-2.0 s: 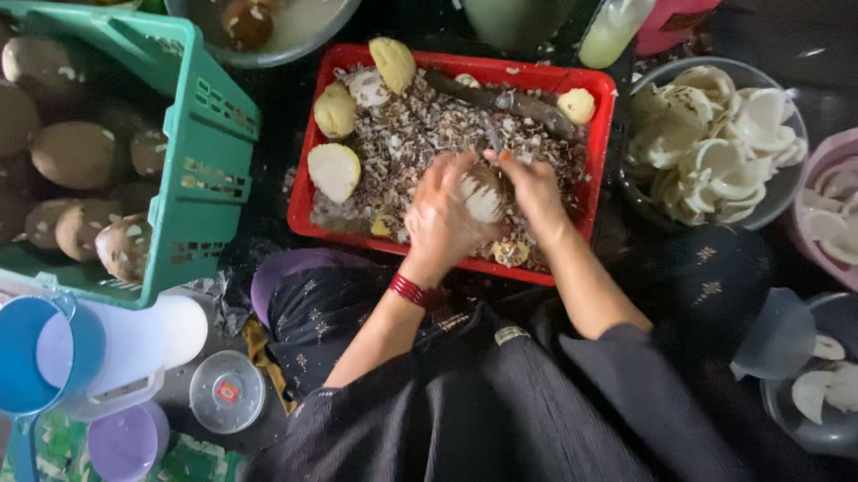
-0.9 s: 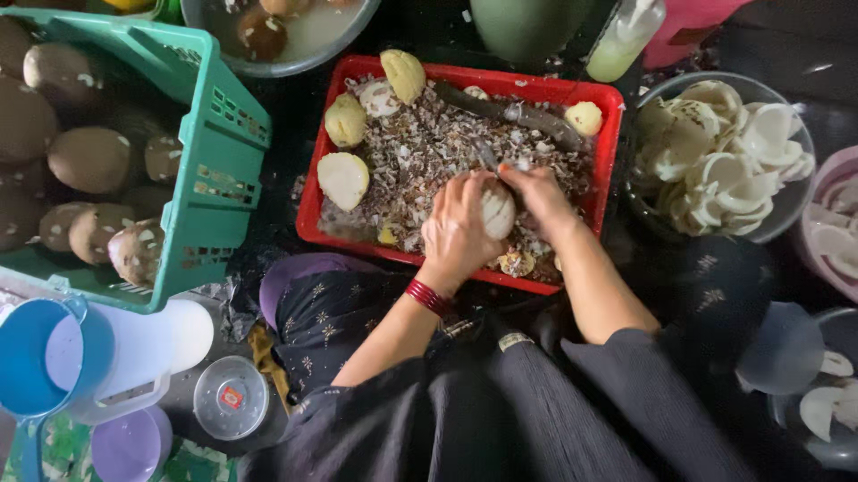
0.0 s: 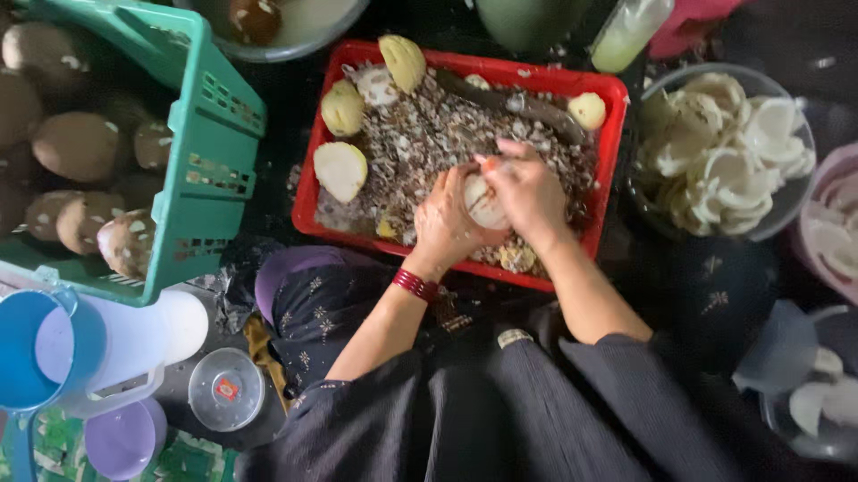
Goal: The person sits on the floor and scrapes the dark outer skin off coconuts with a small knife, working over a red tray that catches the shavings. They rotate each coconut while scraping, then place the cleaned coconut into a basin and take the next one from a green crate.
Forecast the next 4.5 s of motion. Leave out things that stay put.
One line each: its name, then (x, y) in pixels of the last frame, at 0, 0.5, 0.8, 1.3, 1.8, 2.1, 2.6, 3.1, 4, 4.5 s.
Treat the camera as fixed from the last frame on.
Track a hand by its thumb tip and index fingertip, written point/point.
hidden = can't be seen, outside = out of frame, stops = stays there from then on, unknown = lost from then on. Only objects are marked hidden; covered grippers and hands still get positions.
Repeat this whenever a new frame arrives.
small scraping knife: (488, 158) (496, 155) (485, 148) (456, 184) (489, 152) (504, 140) (459, 180) (493, 157) (478, 183) (524, 105)
left hand: (501, 234)/(478, 169) (497, 231)/(480, 169) (498, 233)/(479, 172) (495, 214)/(474, 166) (496, 227)/(473, 167) (506, 238)/(476, 166) (502, 223)/(478, 163) (499, 221)/(478, 164) (501, 215)/(483, 159) (480, 238)/(510, 181)
right hand: (490, 170)/(486, 162) (489, 153)/(477, 161) (486, 171)/(476, 178) (490, 179)/(489, 179) (492, 173)/(484, 176) (504, 169)/(492, 174) (489, 182)/(490, 171) (500, 174)/(491, 172) (499, 190)/(495, 194) (532, 125)/(530, 108)

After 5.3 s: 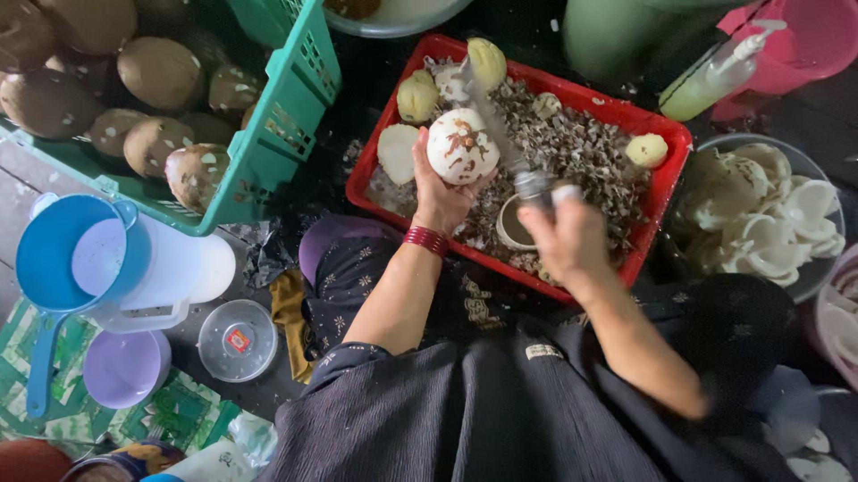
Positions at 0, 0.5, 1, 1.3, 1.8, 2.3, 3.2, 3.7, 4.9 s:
peeled white coconut: (463, 147) (470, 153) (452, 117) (422, 81) (401, 7) outside (468, 131) (460, 126) (421, 24)
large machete knife: (509, 150) (495, 181) (476, 130) (536, 90) (536, 146) (527, 147) (494, 153) (490, 145) hidden
left hand: (418, 134)/(461, 126) (427, 133)/(464, 127) (405, 106)/(446, 92) (375, 73)/(420, 52) unknown
right hand: (528, 201)/(537, 200) (503, 214)/(515, 202) (501, 170)/(512, 145) (554, 162)/(539, 143) (541, 199)/(540, 187) (528, 186)/(527, 183) (498, 198)/(503, 194) (499, 177)/(518, 161) (439, 37)/(446, 32)

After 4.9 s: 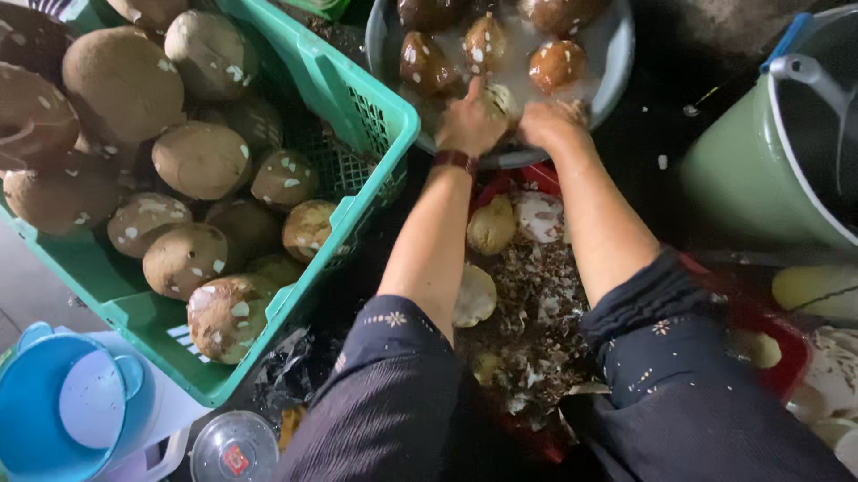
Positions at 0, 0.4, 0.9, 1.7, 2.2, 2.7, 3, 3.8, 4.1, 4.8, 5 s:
peeled white coconut: (501, 104) (499, 88) (524, 114) (643, 210) (616, 217) (617, 243) (733, 324) outside outside hidden hidden
left hand: (509, 112)/(482, 74) (528, 116)/(462, 44) (507, 142)/(499, 76) (504, 199)/(515, 181) (567, 236)/(590, 192) (593, 266)/(593, 210) (587, 284)/(605, 236) (733, 380)/(755, 339) (545, 292)/(551, 257) (486, 220)/(478, 190) (485, 215)/(481, 187)
right hand: (520, 125)/(528, 116) (503, 150)/(508, 42) (557, 136)/(547, 66) (682, 203)/(641, 185) (647, 232)/(654, 188) (620, 264)/(629, 238) (716, 331)/(708, 294) outside/(850, 476) outside (730, 345)/(707, 338) (577, 168)/(594, 167)

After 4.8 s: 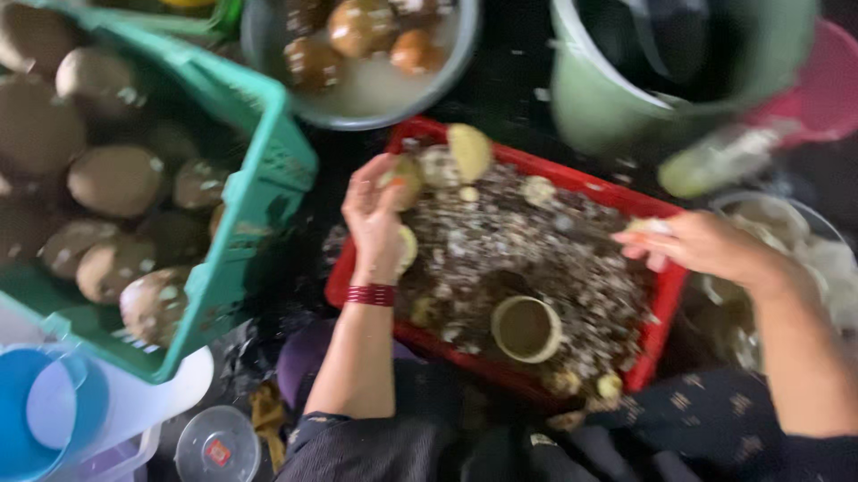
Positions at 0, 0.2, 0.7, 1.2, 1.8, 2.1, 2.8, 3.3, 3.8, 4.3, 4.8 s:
brown coconut: (361, 25) (361, 25) (374, 25) (449, 136) (540, 328) (539, 350) (534, 330) (538, 334) (533, 321) (537, 326) (532, 336)
small scraping knife: hidden hidden hidden hidden hidden hidden (542, 254) (536, 260) (538, 264) (544, 261) (487, 287)
left hand: (399, 182)/(385, 157) (400, 180)/(390, 155) (404, 178)/(393, 158) (451, 209)/(399, 138) (546, 349)/(508, 269) (546, 375)/(517, 271) (536, 345)/(512, 265) (547, 352)/(516, 264) (531, 341)/(516, 266) (528, 349)/(519, 274) (542, 334)/(541, 272)
right hand: (648, 244)/(631, 246) (468, 117)/(485, 114) (372, 52)/outside (523, 105)/(464, 102) (616, 264)/(611, 260) (569, 280)/(560, 262) (551, 277)/(542, 265) (556, 276)/(548, 254) (539, 286)/(533, 269) (541, 282)/(534, 270) (522, 310)/(522, 287)

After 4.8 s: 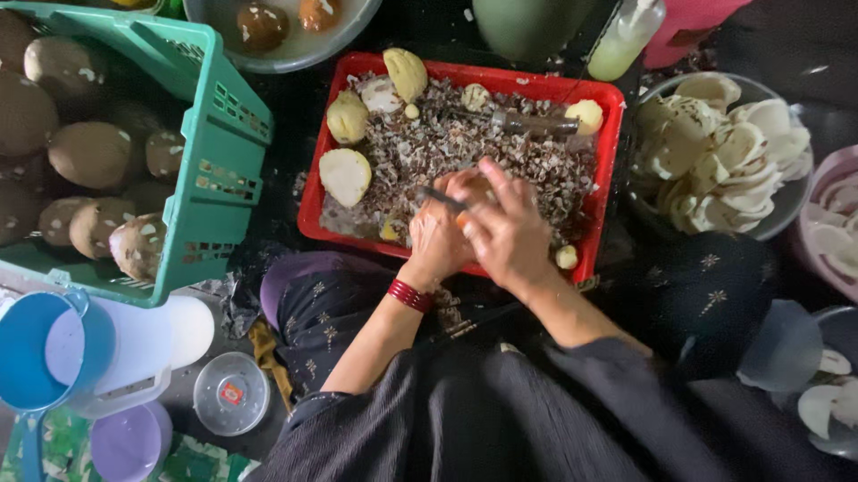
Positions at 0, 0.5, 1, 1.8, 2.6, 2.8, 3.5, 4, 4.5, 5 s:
brown coconut: (472, 208) (480, 199) (490, 208) (483, 197) (482, 203) (486, 204) (469, 210) (487, 201) stops
small scraping knife: (445, 199) (473, 173) (499, 149) (492, 143) (491, 155) (492, 145) (458, 173) (498, 141) (492, 153) (493, 147)
left hand: (500, 228)/(482, 163) (506, 240)/(472, 163) (492, 250)/(480, 176) (500, 235)/(477, 166) (497, 220)/(475, 162) (502, 246)/(482, 168) (503, 230)/(473, 173) (491, 226)/(479, 169) (500, 240)/(479, 179) (498, 239)/(476, 168)
right hand: (480, 214)/(478, 193) (492, 188)/(486, 178) (485, 170)/(481, 183) (497, 165)/(484, 164) (495, 178)/(489, 180) (501, 153)/(490, 162) (482, 186)/(476, 171) (495, 168)/(483, 163) (495, 156)/(482, 158) (495, 157)/(483, 153)

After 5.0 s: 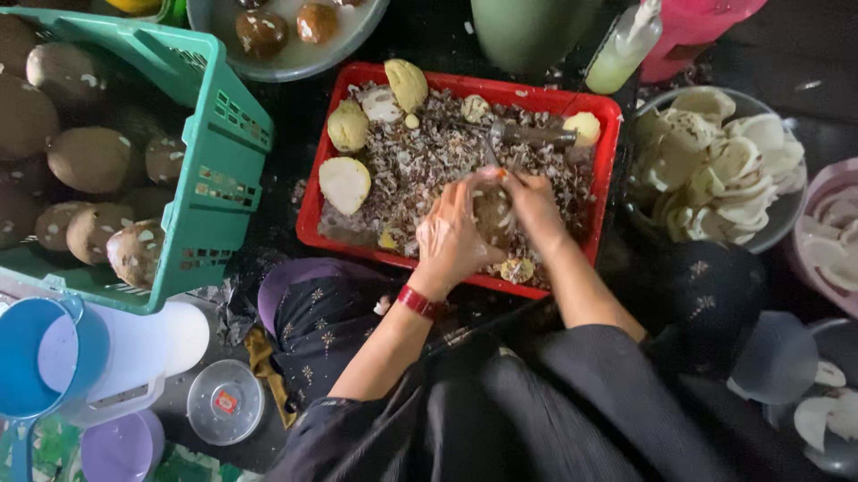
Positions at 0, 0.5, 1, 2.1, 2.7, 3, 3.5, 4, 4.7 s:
brown coconut: (488, 210) (487, 209) (480, 211) (480, 207) (485, 210) (469, 215) (479, 213) (488, 212) (478, 206)
small scraping knife: (491, 157) (493, 150) (482, 187) (493, 162) (495, 166) (450, 207) (483, 179) (499, 168) (491, 175)
left hand: (495, 247)/(474, 177) (500, 245)/(482, 175) (501, 248)/(472, 178) (498, 246)/(476, 179) (495, 240)/(474, 174) (496, 226)/(475, 174) (497, 249)/(476, 180) stops
right hand: (493, 167)/(481, 162) (502, 173)/(487, 176) (488, 193)/(490, 183) (500, 175)/(491, 177) (509, 158)/(495, 180) (472, 216)/(476, 206) (495, 194)/(491, 200) (501, 183)/(488, 189) (498, 186)/(491, 176)

